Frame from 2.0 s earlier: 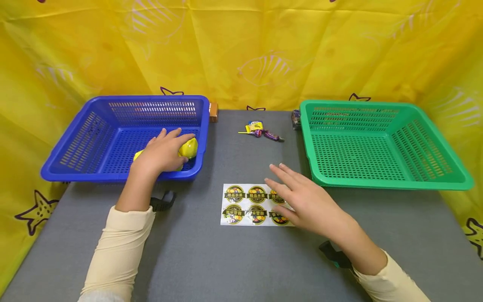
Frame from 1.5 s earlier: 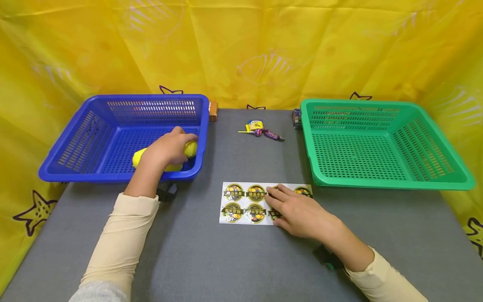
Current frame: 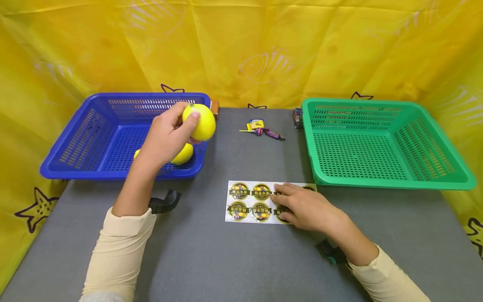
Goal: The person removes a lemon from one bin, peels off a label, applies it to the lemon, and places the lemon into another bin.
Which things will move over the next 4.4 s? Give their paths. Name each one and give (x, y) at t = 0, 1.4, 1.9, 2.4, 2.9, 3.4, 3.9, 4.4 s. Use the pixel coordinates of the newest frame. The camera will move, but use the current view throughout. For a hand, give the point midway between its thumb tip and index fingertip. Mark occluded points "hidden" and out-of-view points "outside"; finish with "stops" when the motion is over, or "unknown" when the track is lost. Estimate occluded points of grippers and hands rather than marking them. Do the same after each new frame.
yellow lemon: (198, 122) (250, 158) stops
round black and gold label: (239, 190) (239, 190) (239, 190) (239, 190) (248, 192) (249, 192) (251, 191) (255, 166)
left hand: (197, 114) (246, 152) (237, 152) (238, 188) (242, 194) (242, 193) (243, 188) (247, 159)
right hand: (274, 208) (276, 208) (279, 207) (278, 206) (278, 206) (278, 206) (278, 206) (265, 180)

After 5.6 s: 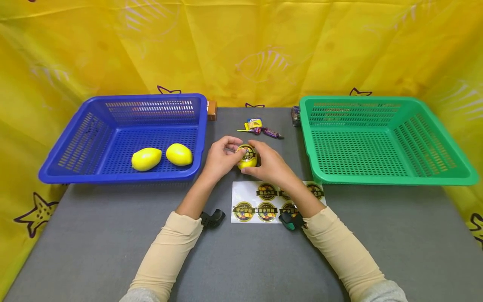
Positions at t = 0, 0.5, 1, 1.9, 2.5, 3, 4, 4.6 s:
yellow lemon: (247, 158) (249, 157) (251, 160) (250, 162) (250, 162) (249, 162) (252, 155) (309, 102)
round black and gold label: (246, 153) (250, 153) (253, 153) (251, 157) (250, 158) (249, 158) (253, 151) (315, 98)
left hand: (241, 147) (242, 148) (244, 152) (243, 153) (242, 153) (241, 156) (241, 160) (242, 161)
right hand: (243, 155) (245, 155) (245, 150) (248, 152) (249, 152) (252, 154) (245, 152) (305, 100)

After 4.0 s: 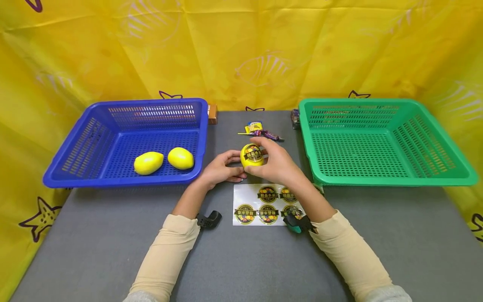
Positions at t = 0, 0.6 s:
yellow lemon: (252, 157) (308, 105)
round black and gold label: (254, 154) (313, 101)
right hand: (245, 154) (304, 103)

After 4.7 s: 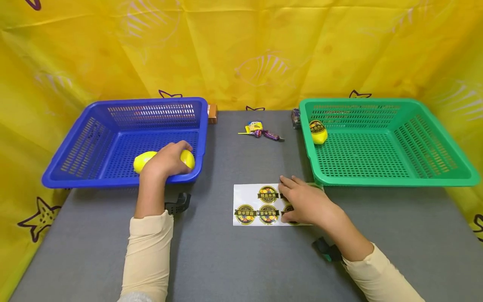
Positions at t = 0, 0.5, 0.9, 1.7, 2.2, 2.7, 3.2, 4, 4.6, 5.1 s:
yellow lemon: (186, 160) (189, 125) (251, 156) (259, 162) (257, 166) stops
white sheet of round labels: (280, 205) (280, 204) (274, 205) (273, 206) (272, 206) (272, 206) (272, 205) (267, 207) stops
round black and gold label: (268, 195) (268, 195) (268, 195) (268, 195) (268, 195) (268, 195) (268, 195) (255, 197) (255, 187) (259, 163)
left hand: (186, 159) (193, 126) (255, 153) (258, 161) (261, 170) (261, 167) (259, 166) (250, 199) (249, 187) (251, 157)

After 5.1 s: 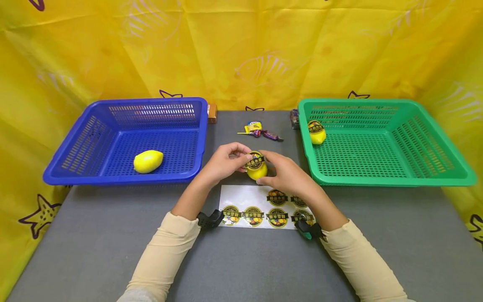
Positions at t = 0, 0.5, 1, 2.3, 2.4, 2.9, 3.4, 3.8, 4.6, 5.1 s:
yellow lemon: (257, 168) (254, 168) (254, 168) (254, 169) (254, 170) (253, 169) (256, 168) (255, 169) (310, 104) (334, 128)
round black and gold label: (254, 161) (254, 164) (256, 165) (254, 166) (254, 166) (253, 166) (259, 164) (258, 167) (317, 101) (335, 124)
left hand: (249, 157) (249, 159) (250, 162) (248, 163) (248, 163) (245, 164) stops
right hand: (255, 167) (250, 166) (249, 167) (255, 161) (256, 161) (258, 163) (261, 153) (247, 168) (304, 104) (330, 125)

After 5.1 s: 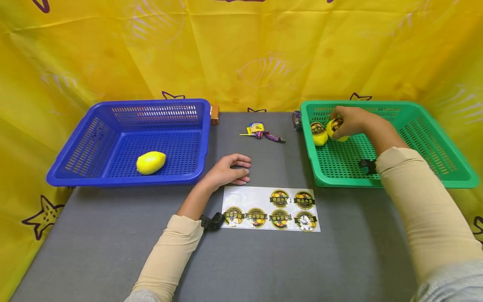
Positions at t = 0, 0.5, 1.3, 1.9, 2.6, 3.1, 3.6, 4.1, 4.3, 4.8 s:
yellow lemon: (151, 163) (151, 163) (151, 163) (151, 163) (151, 163) (152, 157) (159, 165) (158, 160) (159, 148) (231, 148)
left hand: (247, 167) (247, 167) (246, 168) (250, 170) (173, 143) (153, 155) (159, 163) (160, 152) (160, 137) (234, 139)
right hand: (333, 127) (331, 131) (331, 130) (317, 148) (297, 162) (296, 164) (296, 165) (297, 165) (297, 164) (278, 189)

